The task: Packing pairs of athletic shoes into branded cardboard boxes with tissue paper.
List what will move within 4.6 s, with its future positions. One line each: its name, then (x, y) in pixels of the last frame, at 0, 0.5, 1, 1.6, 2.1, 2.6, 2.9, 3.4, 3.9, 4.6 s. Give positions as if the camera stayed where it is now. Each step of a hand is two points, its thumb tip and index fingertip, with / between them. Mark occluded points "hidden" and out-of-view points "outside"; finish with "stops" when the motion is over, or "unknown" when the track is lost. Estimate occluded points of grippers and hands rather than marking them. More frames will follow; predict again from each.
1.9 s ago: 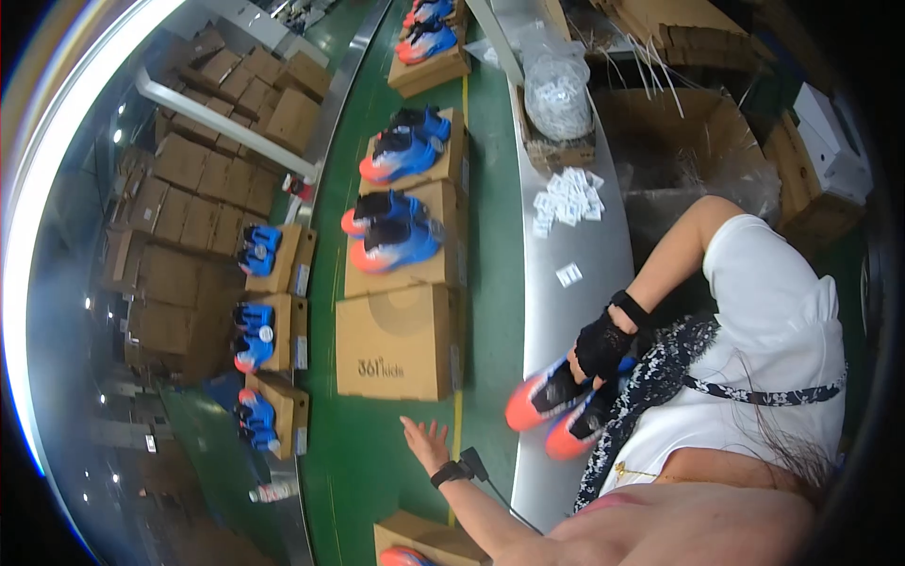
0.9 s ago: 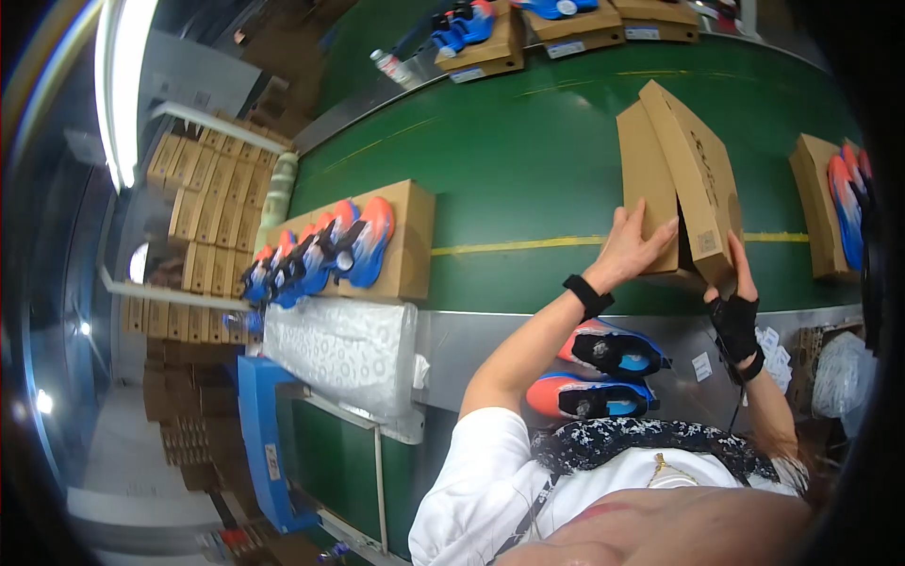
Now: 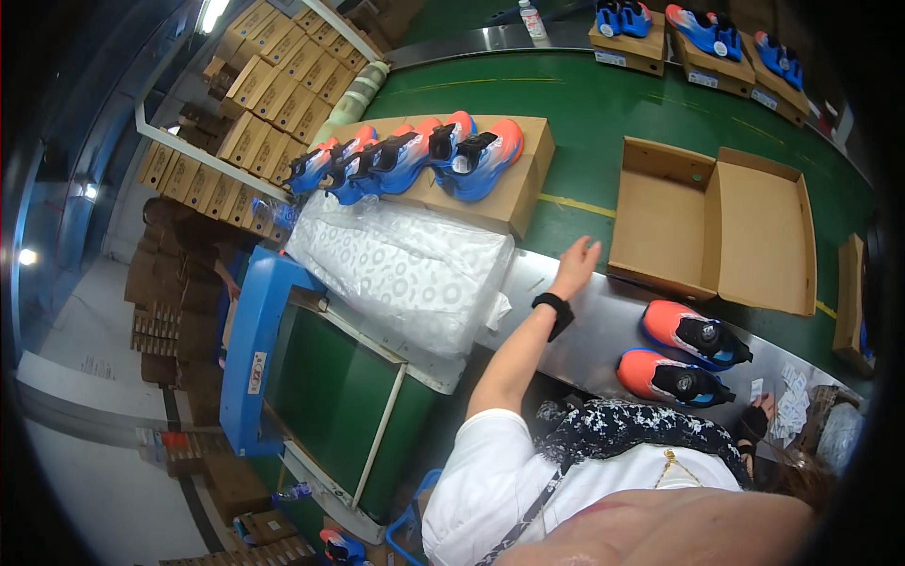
blue and coral sneaker: (673, 381) (673, 381) (673, 381) (673, 381) (673, 381) (680, 382) (676, 277) (655, 208) hidden hidden
blue and coral sneaker: (696, 334) (696, 334) (696, 334) (696, 334) (696, 334) (696, 334) (696, 334) (696, 334) (700, 330) (707, 289)
white patterned tissue sheet: hidden (400, 262) (416, 251) (636, 169) (718, 248) (734, 235) (732, 208) (732, 194) (725, 193) (725, 193)
left hand: (595, 244)/(589, 242) (453, 289)/(444, 290) (373, 261)/(371, 257) (736, 201)/(722, 155) (579, 221)/(551, 200) (623, 212)/(620, 219) (590, 180)/(584, 172) (657, 174)/(665, 177) (692, 257)/(689, 215) (664, 318)/(675, 288)
right hand: (760, 385)/(768, 384) (751, 332)/(758, 323) (785, 318)/(790, 306) (719, 200)/(728, 189) (850, 316)/(850, 326) (697, 409)/(699, 411) (713, 316)/(715, 321) (655, 246)/(657, 227) (701, 355)/(710, 308) (715, 219)/(700, 220)

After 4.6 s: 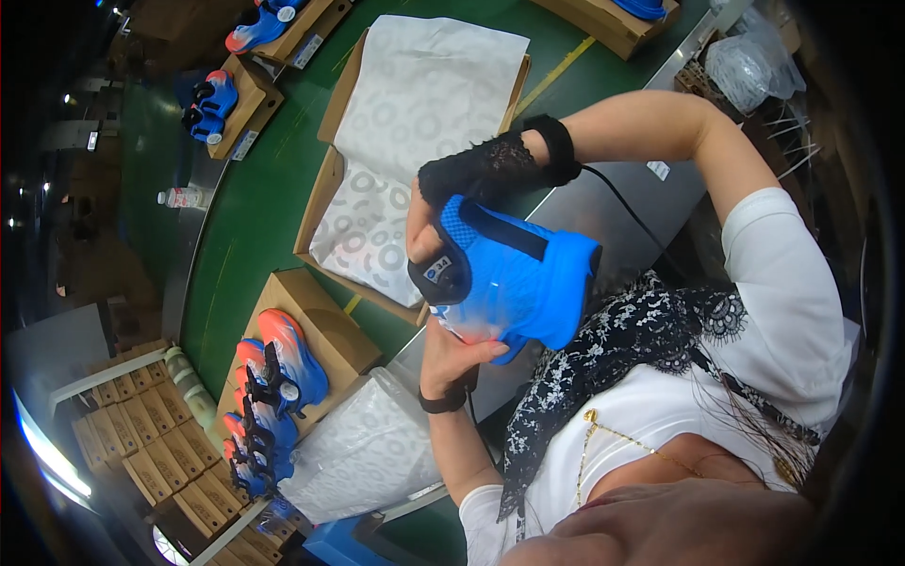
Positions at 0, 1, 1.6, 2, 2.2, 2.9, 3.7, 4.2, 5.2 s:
brown 361° kids shoebox: (389, 191) (386, 235) (388, 240) (375, 450) (411, 535) outside hidden hidden hidden
brown 361° kids shoebox: (314, 333) (314, 333) (314, 333) (314, 333) (314, 333) (308, 346) (391, 221) (434, 168) (416, 146)
blue and coral sneaker: (260, 375) (260, 375) (260, 375) (260, 375) (260, 375) (260, 375) (355, 253) (405, 187) (518, 354)
blue and coral sneaker: (293, 357) (293, 357) (293, 357) (293, 357) (293, 357) (293, 357) (380, 208) (421, 139) (515, 300)
left hand: (510, 345)/(487, 300) (372, 297)/(371, 287) (379, 292)/(397, 270) (422, 517)/(408, 485) (455, 557)/(444, 532) (321, 449)/(321, 443) (393, 278)/(370, 253) (405, 285)/(404, 272) (407, 194)/(388, 198)
right hand: (430, 253)/(424, 256) (476, 222)/(442, 217) (490, 212)/(452, 211) (467, 271)/(425, 249) (437, 319)/(407, 299) (364, 332)/(383, 331) (474, 171)/(487, 158) (434, 189)/(421, 168) (486, 213)/(461, 155)

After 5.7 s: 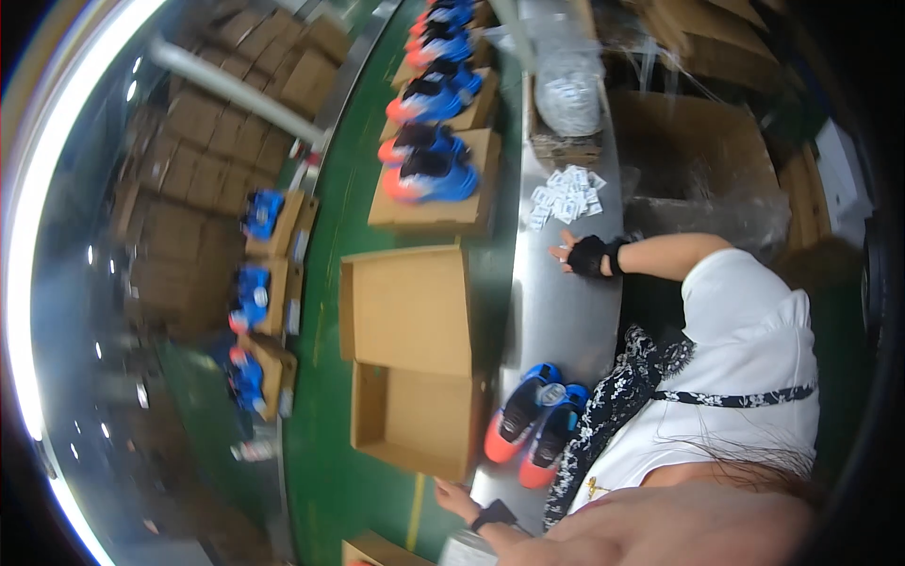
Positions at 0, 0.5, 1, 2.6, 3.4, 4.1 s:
blue and coral sneaker: (554, 436) (554, 436) (554, 436) (554, 436) (423, 405) hidden
white patterned tissue sheet: hidden hidden outside (435, 329) (413, 347) (415, 358)
small white desiccant packet: (563, 259) (451, 341) (422, 420) hidden hidden hidden
left hand: (435, 472)/(445, 473) (452, 545)/(464, 539) (491, 554)/(495, 557) (434, 447)/(437, 441) (404, 449)/(404, 443) (487, 408)/(453, 396)
right hand: (564, 264)/(557, 247) (460, 338)/(442, 330) (480, 387)/(468, 395) (557, 335)/(549, 329) (438, 407)/(442, 402) (538, 384)/(498, 383)

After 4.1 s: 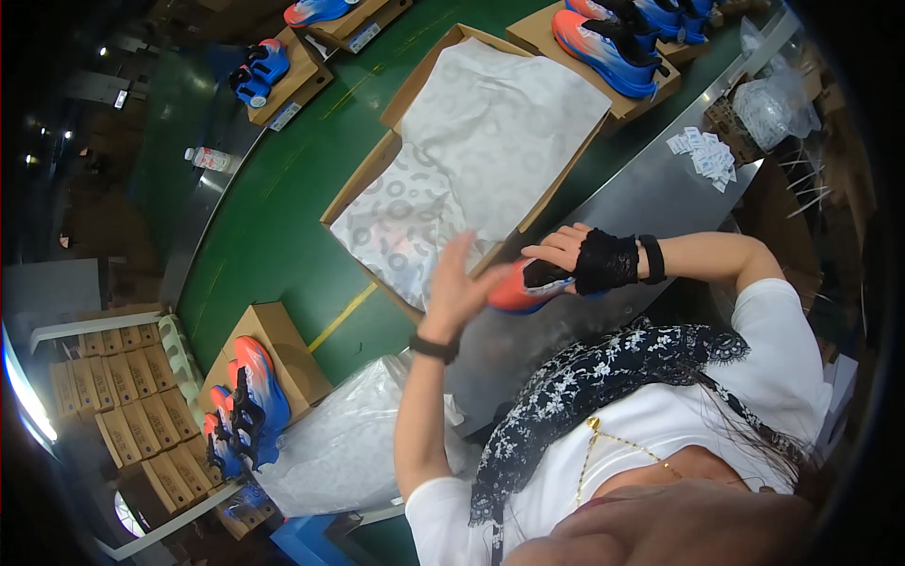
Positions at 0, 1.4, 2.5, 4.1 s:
brown 361° kids shoebox: (438, 198) (411, 223) (401, 246) (337, 471)
blue and coral sneaker: (534, 283) (397, 198) hidden hidden
blue and coral sneaker: (605, 54) (605, 54) (605, 54) (574, 82)
blue and coral sneaker: (615, 20) (615, 20) (615, 20) (596, 43)
left hand: (509, 272)/(472, 234) (365, 280)/(379, 265) (372, 281)/(395, 278) (361, 475)/(367, 442)
right hand: (570, 286)/(535, 254) (511, 227)/(493, 189) (500, 214)/(454, 206) (562, 68)/(564, 55)

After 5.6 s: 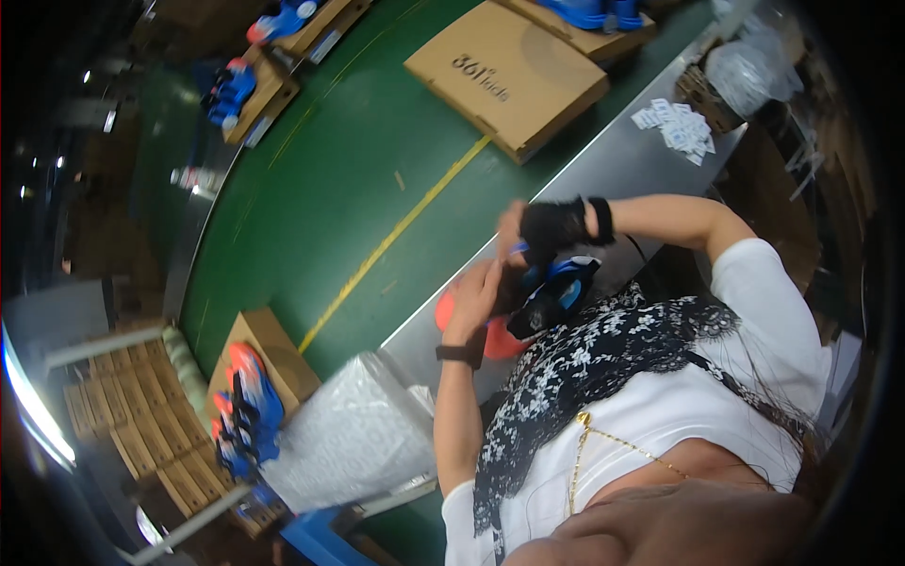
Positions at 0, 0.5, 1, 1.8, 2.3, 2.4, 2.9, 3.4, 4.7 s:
brown 361° kids shoebox: (506, 78) (471, 120) (450, 175) (401, 200) stops
blue and coral sneaker: (537, 308) (541, 307) (541, 307) (541, 307) (541, 307) (541, 307) (541, 307) (541, 307) (387, 187)
white patterned tissue sheet: hidden hidden hidden (344, 440) (290, 374) (288, 326) (423, 188) (444, 146) (389, 200)
small white desiccant packet: hidden hidden (643, 108) (376, 279) (376, 279) hidden hidden hidden hidden
left hand: (499, 268)/(497, 265) (476, 226)/(434, 200) (407, 284)/(407, 282) (366, 440)/(368, 444) (275, 387)/(277, 378) (281, 324)/(286, 319) (403, 278)/(369, 265) (370, 289)/(386, 291) (305, 337)/(305, 332)
right hand: (522, 261)/(510, 257) (468, 197)/(443, 169) (633, 109)/(636, 100) (463, 236)/(432, 224) (438, 319)/(383, 290) (402, 325)/(355, 284) (554, 9)/(574, 0) (555, 152)/(562, 146) (411, 177)/(423, 180)

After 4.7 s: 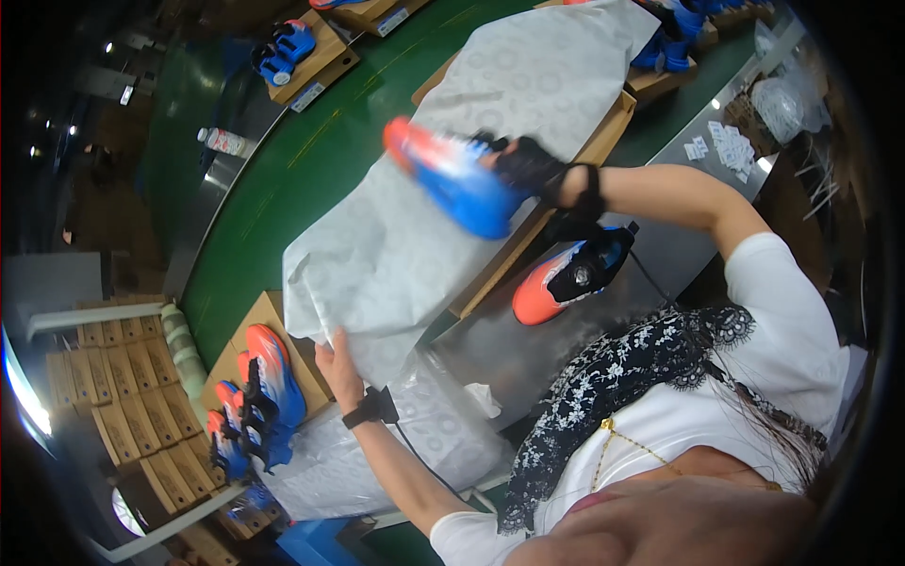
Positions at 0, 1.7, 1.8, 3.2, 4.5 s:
brown 361° kids shoebox: (488, 212) (460, 186) (453, 192) (361, 487) hidden
blue and coral sneaker: (650, 19) (650, 19) (650, 19) (650, 19) (580, 265)
white patterned tissue sheet: (445, 191) (469, 159) (438, 229) hidden hidden
left hand: (339, 332)/(337, 326) (429, 231)/(436, 225) (404, 257)/(416, 247) (413, 481)/(430, 476) (557, 243)/(540, 249)
right hand: (483, 170)/(490, 175) (557, 204)/(552, 177) (556, 202)/(541, 175) (570, 242)/(542, 231) (596, 253)/(582, 247)

